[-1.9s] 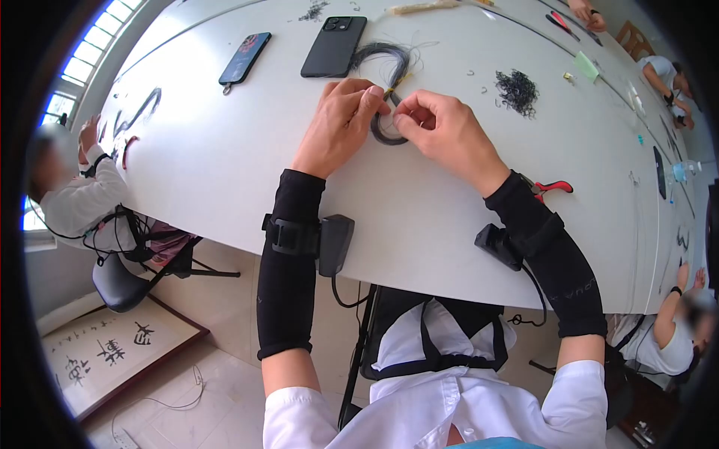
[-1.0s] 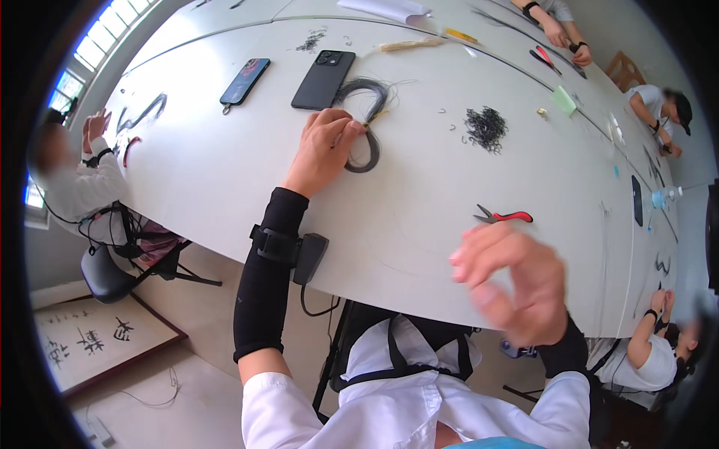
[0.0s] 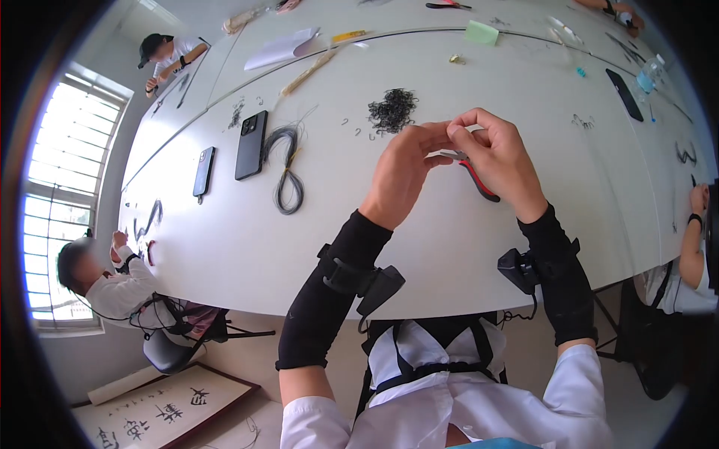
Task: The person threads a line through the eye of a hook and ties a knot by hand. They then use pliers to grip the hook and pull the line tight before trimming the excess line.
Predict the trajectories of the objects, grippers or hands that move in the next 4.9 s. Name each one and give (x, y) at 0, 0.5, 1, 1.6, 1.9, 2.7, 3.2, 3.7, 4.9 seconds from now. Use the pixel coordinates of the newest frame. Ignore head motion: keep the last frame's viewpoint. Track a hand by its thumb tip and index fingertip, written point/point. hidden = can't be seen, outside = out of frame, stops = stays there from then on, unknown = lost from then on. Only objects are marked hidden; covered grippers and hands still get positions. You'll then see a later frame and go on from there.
thin fishing line strand: (458, 168) (420, 160) (486, 216) (488, 212) (513, 193) (512, 193) (513, 195) (512, 195) (449, 204)
small black fishing hook: (372, 136) (372, 136) (377, 133) (384, 130) (421, 144) (426, 152) (425, 148) (427, 154) (423, 156)
left hand: (432, 124)/(456, 129) (425, 162)/(428, 177) (370, 145)/(371, 135) (380, 129)/(386, 133) (409, 141)/(419, 142) (421, 155)/(419, 149) (414, 148)/(424, 149) (418, 153)/(426, 154) (419, 159)/(419, 167)
right hand: (452, 129)/(454, 136) (432, 157)/(432, 162) (481, 120)/(469, 123) (466, 128)/(454, 133) (432, 146)/(425, 153) (429, 150)/(432, 155) (429, 149)/(429, 156) (431, 159)/(432, 160) (434, 156)/(435, 150)

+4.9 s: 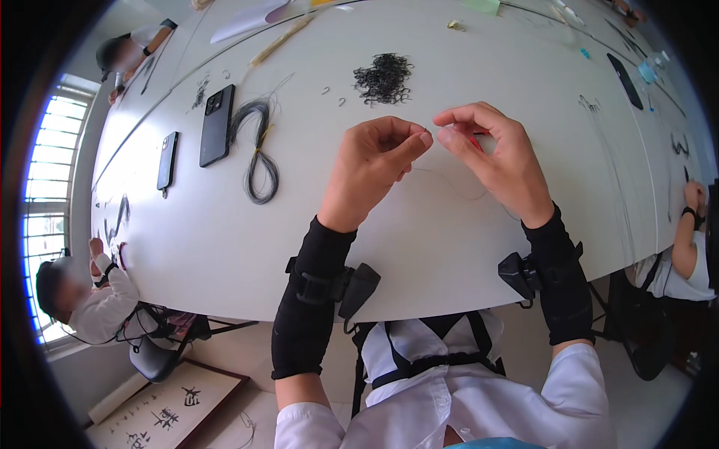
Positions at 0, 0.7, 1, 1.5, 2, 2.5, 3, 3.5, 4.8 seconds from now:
thin fishing line strand: (463, 193) (458, 195) (459, 193) (460, 196) (465, 198) (464, 196) (459, 197) (417, 165) (444, 170)
small black fishing hook: (430, 134) (425, 124) (425, 124) (425, 130) (433, 147) (435, 144) (438, 141) (423, 122) (414, 135)
left hand: (426, 137)/(424, 146) (419, 122)/(417, 140) (418, 122)/(418, 136) (422, 132)/(423, 143) (433, 152)/(429, 157) (435, 149)/(432, 151) (434, 143)/(435, 151) (412, 122)/(419, 131) (411, 139)/(407, 147)
right hand: (447, 134)/(445, 126) (426, 157)/(428, 159) (424, 151)/(426, 153) (439, 140)/(439, 140) (439, 137)/(436, 139) (440, 135)/(438, 141) (442, 130)/(438, 135) (427, 162)/(429, 164) (482, 152)/(461, 144)

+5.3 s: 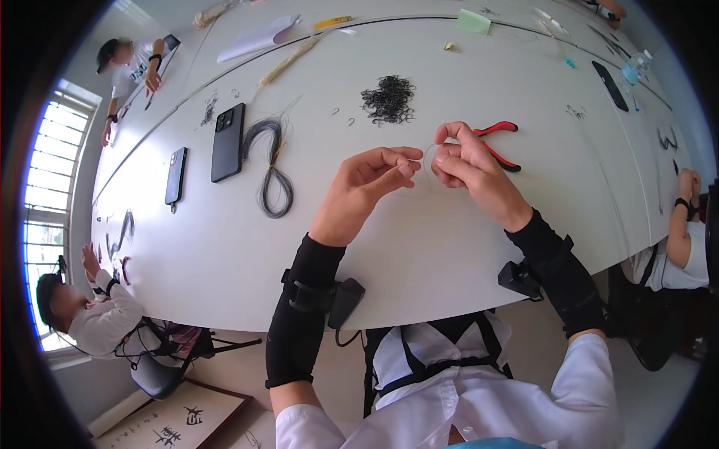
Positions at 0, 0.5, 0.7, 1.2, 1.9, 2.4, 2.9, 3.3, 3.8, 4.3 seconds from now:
thin fishing line strand: (427, 163) (431, 151) (435, 156) (432, 157) (427, 162) (411, 215) (429, 162) (428, 157) stops
small black fishing hook: (411, 166) (426, 170) (419, 166) (419, 170) (420, 176) stops
left hand: (408, 169)/(412, 175) (417, 167)/(423, 171) (408, 160)/(413, 163) (412, 175)/(413, 169) (410, 182)/(413, 178) (403, 187)/(405, 184) (411, 184)/(415, 178) stops
right hand: (442, 158)/(434, 144) (425, 177)/(425, 135) (432, 174)/(431, 151) (444, 154)/(444, 157) (436, 175)/(441, 175) (447, 215)/(449, 213) (434, 173)/(435, 174) (435, 172)/(435, 173) (432, 176)/(434, 176) (429, 174)/(433, 175)

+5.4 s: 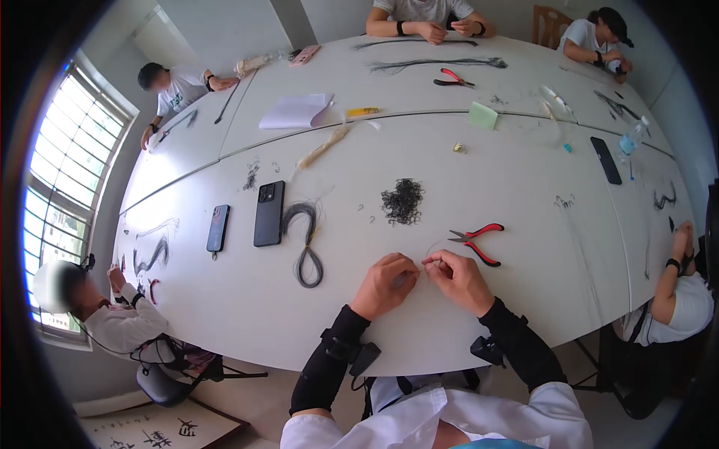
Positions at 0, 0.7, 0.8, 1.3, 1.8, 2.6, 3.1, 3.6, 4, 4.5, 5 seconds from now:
thin fishing line strand: (430, 249) (436, 251) (439, 252) (435, 262) (431, 266) (433, 264) (433, 262) (434, 264) (432, 264) (427, 264) (430, 256)
right hand: (429, 269)/(428, 262) outside outside outside outside (654, 304)/(644, 290) (546, 362)/(522, 343) (491, 357)/(465, 338) (486, 296)/(459, 278) (431, 269)/(431, 259) (430, 274)/(433, 276)

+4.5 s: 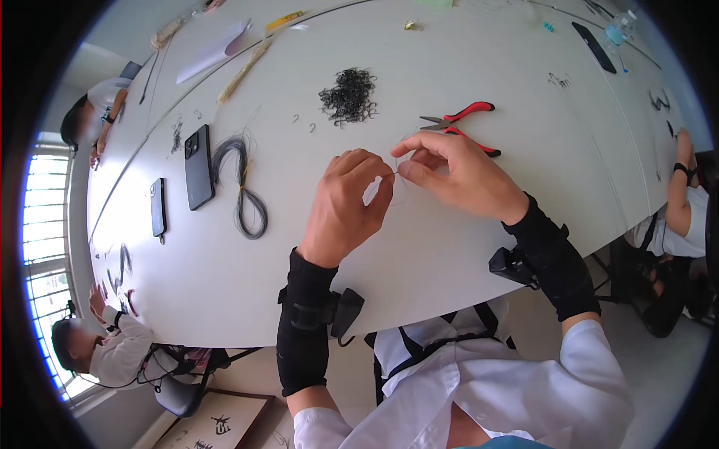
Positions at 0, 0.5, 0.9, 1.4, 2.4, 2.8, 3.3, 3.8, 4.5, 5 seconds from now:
thin fishing line strand: (397, 165) (399, 153) stops
right hand: (403, 171)/(401, 158) (404, 179)/(410, 181) (406, 173)/(410, 179) (405, 169)/(407, 176) (401, 176)/(404, 179) (401, 173)/(403, 178) (406, 166)/(409, 169) (405, 170)/(407, 173) (401, 174)/(402, 178) (407, 164)/(404, 170)

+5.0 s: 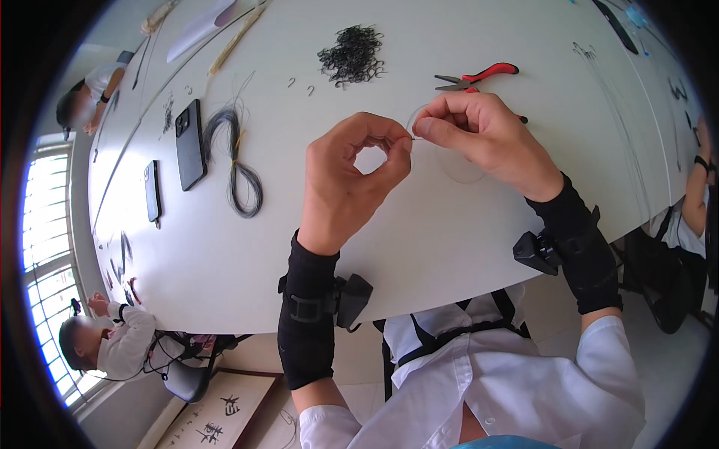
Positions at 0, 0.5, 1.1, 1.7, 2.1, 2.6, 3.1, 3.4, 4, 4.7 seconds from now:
thin fishing line strand: (416, 112) (408, 139) (444, 162) (419, 108) stops
small black fishing hook: (413, 138) (403, 128) (416, 129) (400, 117) (428, 135) (404, 117) (428, 135) (412, 122) (429, 133) (430, 134)
left hand: (402, 147)/(399, 139) (391, 137)/(388, 130) (405, 138)/(399, 130) (387, 126)/(385, 118) (416, 140)/(412, 133) (394, 128)/(388, 122) (417, 140)/(411, 135) (402, 132)/(396, 128) (411, 138)/(408, 133) (414, 140)/(410, 135)
right hand: (423, 127)/(419, 135) (421, 132)/(426, 127) (424, 119)/(423, 126) (420, 142)/(422, 134) (431, 122)/(434, 119) (420, 143)/(421, 135) (429, 119)/(431, 120) (421, 135)/(424, 132) (429, 121)/(429, 121) (435, 120)/(438, 117)

